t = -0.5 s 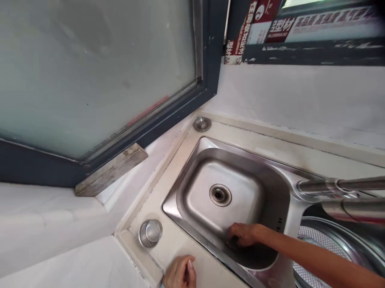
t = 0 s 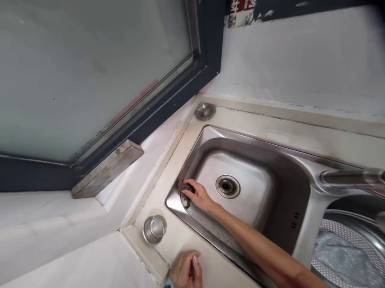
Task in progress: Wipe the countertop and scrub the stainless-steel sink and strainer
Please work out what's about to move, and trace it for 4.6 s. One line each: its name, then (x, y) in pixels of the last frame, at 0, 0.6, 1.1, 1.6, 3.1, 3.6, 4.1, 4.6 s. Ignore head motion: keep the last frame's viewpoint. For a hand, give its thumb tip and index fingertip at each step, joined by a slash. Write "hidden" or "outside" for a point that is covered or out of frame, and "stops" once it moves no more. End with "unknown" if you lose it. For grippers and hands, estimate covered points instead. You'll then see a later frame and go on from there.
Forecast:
steel wool scrubber: (186, 190) (183, 191) (189, 216) (179, 176) (199, 173) (186, 201) (170, 203) (195, 210)
right hand: (182, 193)/(181, 188) (184, 193)/(179, 190) (191, 217)/(185, 216) (186, 177)/(181, 173) (207, 176)/(203, 172) (192, 204)/(185, 194) (172, 206)/(169, 206) (192, 215)/(188, 210)

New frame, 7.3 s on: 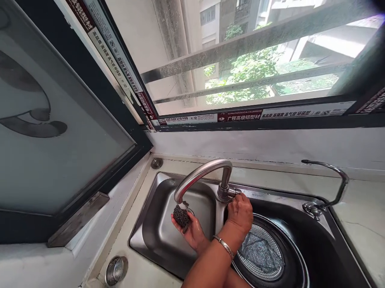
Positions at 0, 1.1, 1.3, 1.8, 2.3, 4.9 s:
steel wool scrubber: (181, 216) hidden hidden hidden (193, 227) hidden
left hand: (241, 204)/(242, 198) outside/(151, 284) (144, 286)/(150, 280) (145, 282)/(151, 277) (146, 281)/(151, 277) unknown

